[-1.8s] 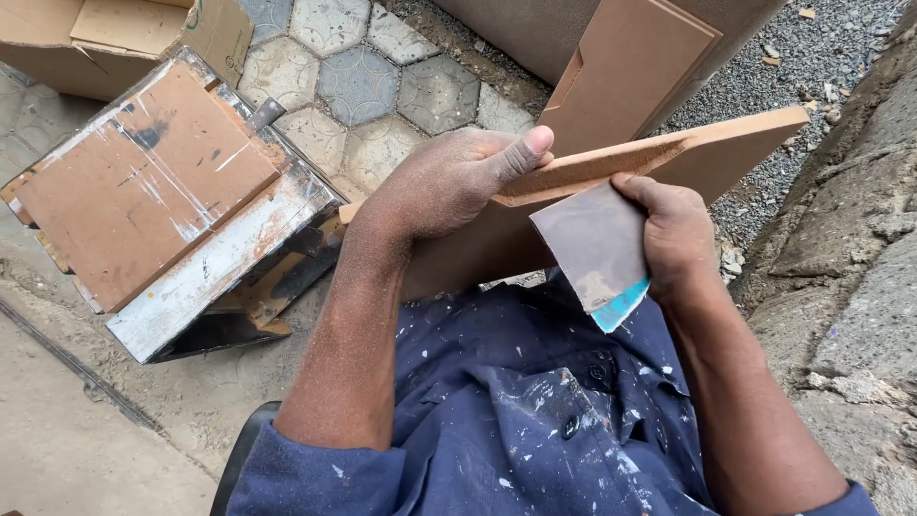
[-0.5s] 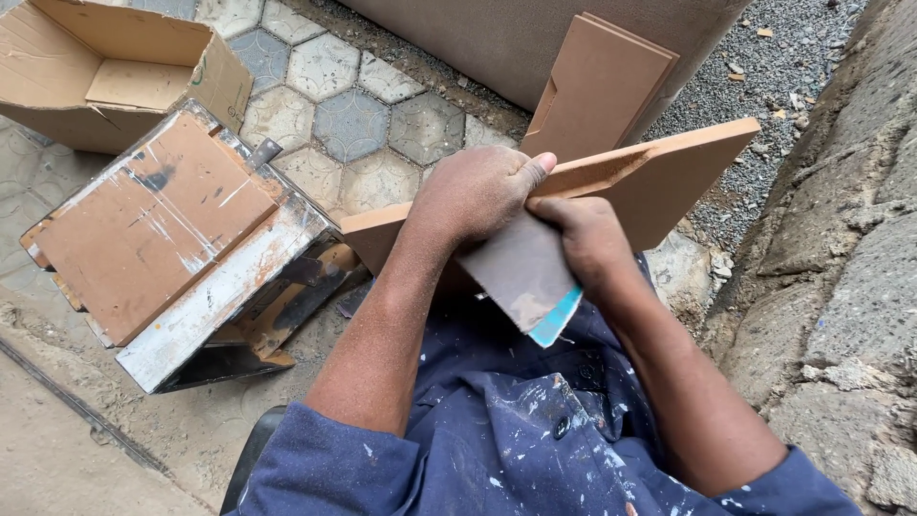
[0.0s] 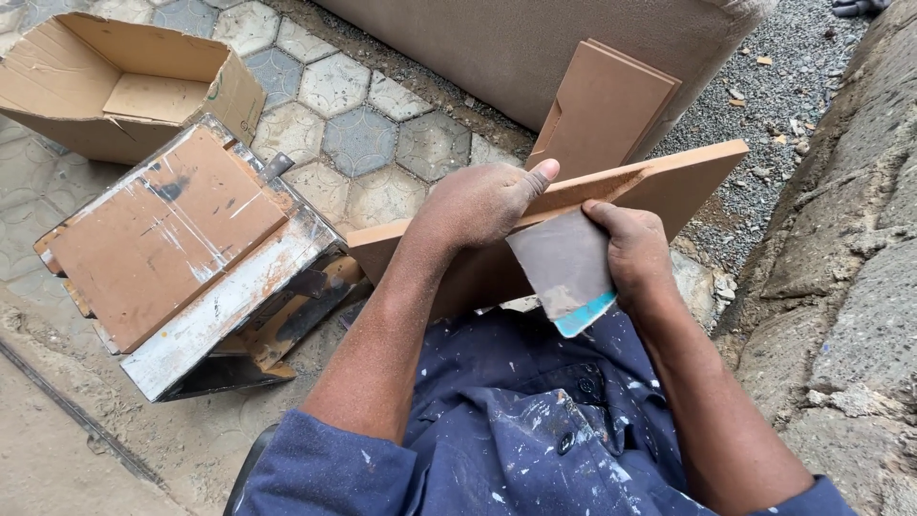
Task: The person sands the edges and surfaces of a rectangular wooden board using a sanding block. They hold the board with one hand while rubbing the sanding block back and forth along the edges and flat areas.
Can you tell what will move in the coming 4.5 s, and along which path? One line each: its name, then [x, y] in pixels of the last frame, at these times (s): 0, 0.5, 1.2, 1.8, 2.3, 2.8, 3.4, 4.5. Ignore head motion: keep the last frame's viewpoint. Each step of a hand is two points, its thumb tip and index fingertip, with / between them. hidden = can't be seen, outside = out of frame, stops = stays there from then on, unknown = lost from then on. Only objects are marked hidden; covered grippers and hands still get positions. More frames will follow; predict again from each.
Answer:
notched brown wooden board: [545, 229] [549, 231] [540, 220] [548, 227] [546, 226] [542, 221] [546, 226] [566, 220]
folded gray sandpaper with blue backing: [566, 268] [500, 286] [569, 254] [531, 262] [622, 226] [589, 241] [597, 242] [444, 280]
left hand: [553, 158]/[522, 215] [556, 150]/[529, 205] [554, 131]/[530, 187] [569, 140]/[532, 200] [585, 156]/[559, 187] [573, 152]/[551, 187] [536, 160]/[514, 196] [479, 141]/[471, 221]
right hand: [587, 212]/[579, 225] [525, 216]/[521, 245] [600, 203]/[598, 234] [553, 200]/[557, 232] [647, 157]/[652, 194] [614, 177]/[616, 212] [633, 174]/[630, 217] [459, 194]/[473, 241]

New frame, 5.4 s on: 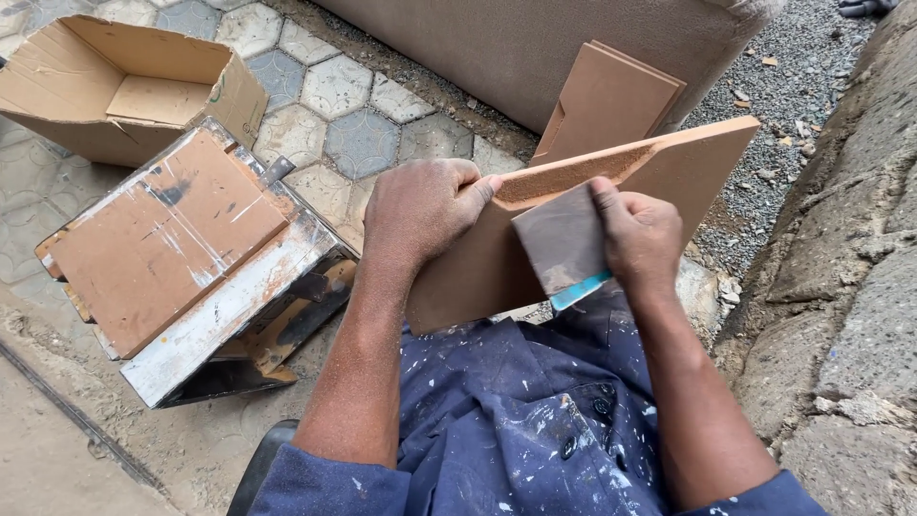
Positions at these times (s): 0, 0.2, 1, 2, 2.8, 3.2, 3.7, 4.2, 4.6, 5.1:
notched brown wooden board: [552, 229] [549, 231] [555, 238] [545, 232] [538, 233] [532, 229] [531, 230] [537, 228] [540, 227] [567, 226]
folded gray sandpaper with blue backing: [566, 244] [557, 248] [657, 217] [633, 264] [624, 262] [626, 236] [657, 195] [605, 214] [601, 220] [624, 219]
left hand: [499, 180]/[474, 207] [514, 183]/[491, 206] [599, 175]/[567, 189] [597, 186]/[566, 177] [603, 181]/[556, 179] [580, 171]/[553, 172] [551, 190]/[565, 165] [566, 203]/[571, 198] [567, 193]/[559, 194] [598, 199]/[610, 187]
right hand: [598, 186]/[600, 229] [587, 188]/[593, 231] [692, 143]/[698, 191] [647, 205]/[655, 234] [642, 208]/[646, 221] [632, 233]/[647, 179] [659, 199]/[666, 170] [580, 231]/[596, 179] [578, 259]/[596, 190] [599, 256]/[636, 184]

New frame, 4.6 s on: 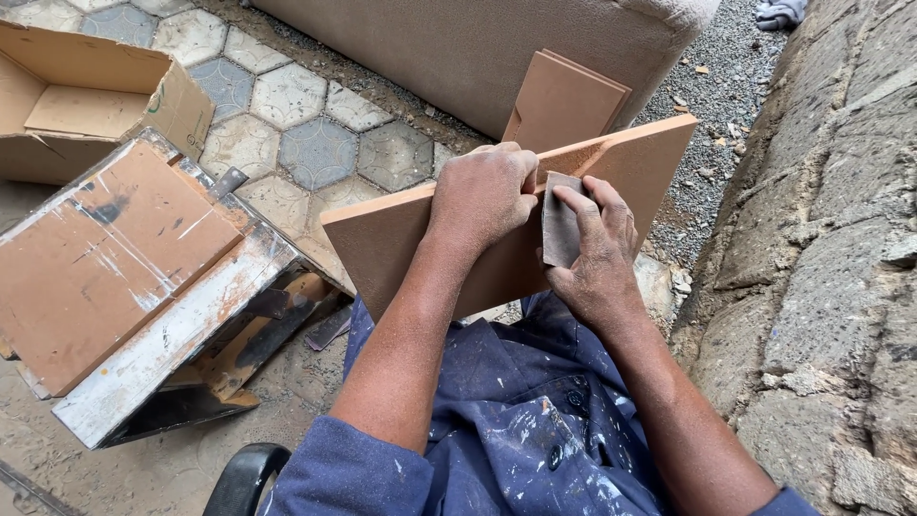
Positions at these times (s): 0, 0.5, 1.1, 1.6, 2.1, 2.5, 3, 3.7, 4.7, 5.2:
notched brown wooden board: [504, 229] [531, 226] [542, 223] [537, 220] [530, 226] [533, 225] [532, 224] [537, 229] [537, 233] [540, 172]
folded gray sandpaper with blue backing: [563, 219] [585, 217] [598, 215] [597, 211] [603, 198] [597, 206] [602, 206] [611, 211] [604, 201] [579, 133]
left hand: [529, 195]/[521, 195] [559, 200]/[569, 187] [573, 192]/[566, 190] [565, 184]/[552, 186] [563, 187]/[552, 180] [558, 167]/[562, 148] [569, 166]/[563, 158] [574, 156]/[567, 169] [588, 164]/[560, 182] [549, 96]/[535, 127]
right hand: [543, 258]/[557, 190] [563, 255]/[594, 183] [568, 247]/[607, 203] [569, 241]/[611, 197] [582, 221]/[597, 195] [571, 241]/[606, 200] [572, 232]/[604, 200] [587, 214]/[625, 196] [581, 223]/[626, 165] [577, 176]/[574, 104]

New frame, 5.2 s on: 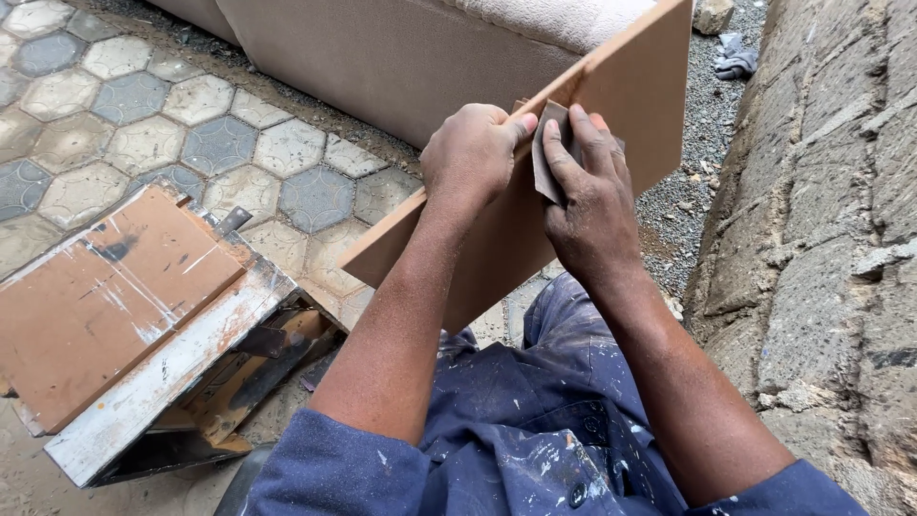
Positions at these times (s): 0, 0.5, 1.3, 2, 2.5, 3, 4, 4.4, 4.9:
notched brown wooden board: [523, 186] [463, 150] [282, 246] [215, 314] [150, 333] [143, 320] [134, 309] [147, 290] [148, 285]
folded gray sandpaper with blue backing: [555, 151] [456, 188] [317, 258] [271, 305] [234, 315] [217, 313] [221, 295] [227, 305] [260, 294]
left hand: [526, 119]/[516, 148] [399, 170]/[408, 174] [313, 283]/[301, 278] [276, 323]/[275, 318] [238, 346]/[247, 338] [205, 399]/[178, 367] [214, 332]/[212, 329] [191, 324]/[180, 310] [203, 291]/[149, 296]
right hand: [555, 189]/[548, 126] [422, 223]/[397, 183] [303, 297]/[271, 273] [283, 345]/[237, 338] [254, 350]/[196, 348] [222, 305]/[197, 281] [205, 298]/[205, 291] [217, 333]/[220, 299] [246, 306]/[259, 299]

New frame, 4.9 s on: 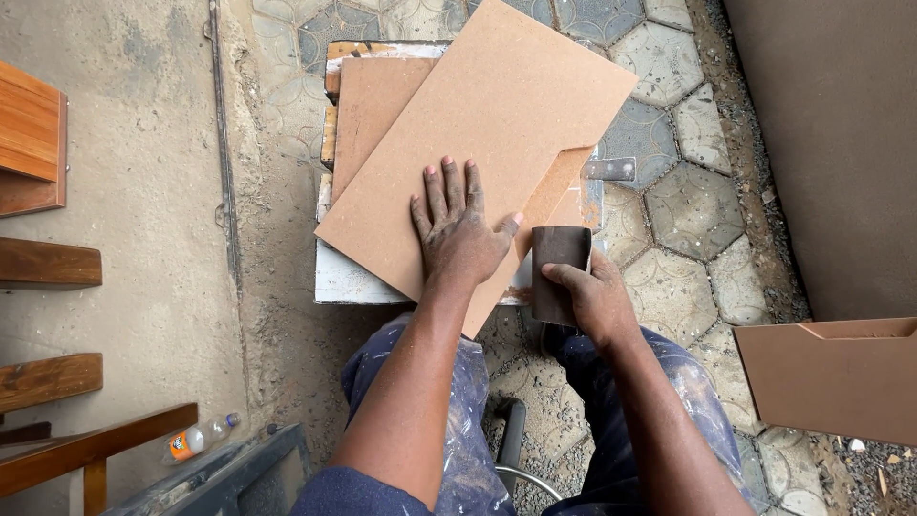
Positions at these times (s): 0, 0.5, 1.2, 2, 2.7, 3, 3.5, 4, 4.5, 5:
notched brown wooden board: [480, 161] [483, 162] [486, 168] [493, 175] stops
folded gray sandpaper with blue backing: [559, 269] [551, 258] [549, 252] [557, 259] [561, 267] stops
left hand: [517, 215]/[468, 168] [504, 207]/[453, 154] [499, 193]/[403, 149] [535, 185]/[495, 143] [543, 187]/[497, 140] stops
right hand: [538, 272]/[549, 267] [562, 265]/[559, 244] [510, 268]/[558, 232] [567, 252]/[562, 238] [559, 257]/[555, 254] [561, 261]/[556, 258] [561, 265]/[557, 258] [562, 266]/[562, 266] [558, 268]/[556, 264] [556, 272]/[555, 261]

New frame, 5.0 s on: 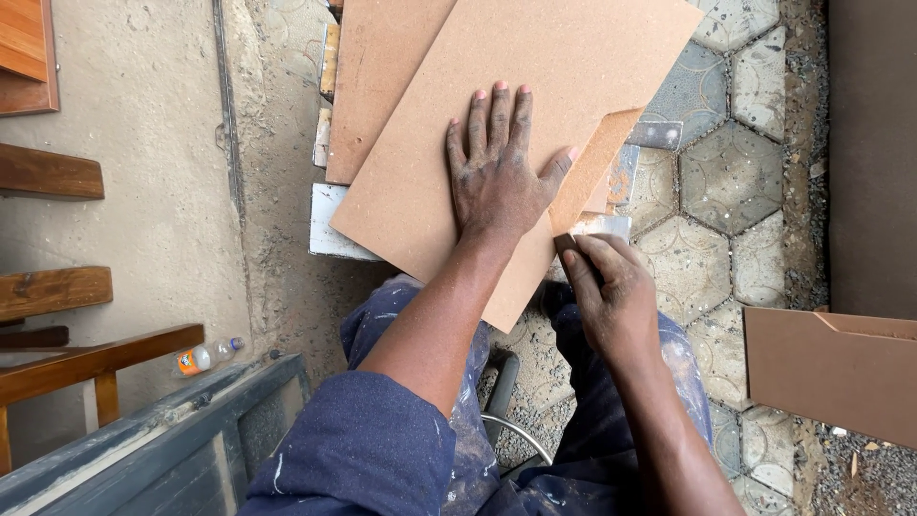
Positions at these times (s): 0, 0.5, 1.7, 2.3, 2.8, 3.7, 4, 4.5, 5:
folded gray sandpaper with blue backing: [569, 252] [568, 252] [564, 230] [565, 259] [580, 245] [635, 252] [624, 251] [596, 223] [609, 188]
left hand: [570, 150]/[524, 88] [569, 152]/[526, 89] [555, 145]/[529, 92] [556, 145]/[530, 91] [555, 148]/[532, 95] [556, 205]/[545, 136] [555, 174]/[541, 132] [575, 166]/[543, 106] [564, 152]/[545, 105]
right hand: [568, 255]/[569, 241] [569, 254]/[570, 242] [558, 233]/[559, 219] [553, 271]/[554, 245] [550, 258]/[553, 234] [596, 249]/[623, 224] [584, 256]/[612, 227] [562, 252]/[568, 221] [599, 213]/[581, 191]

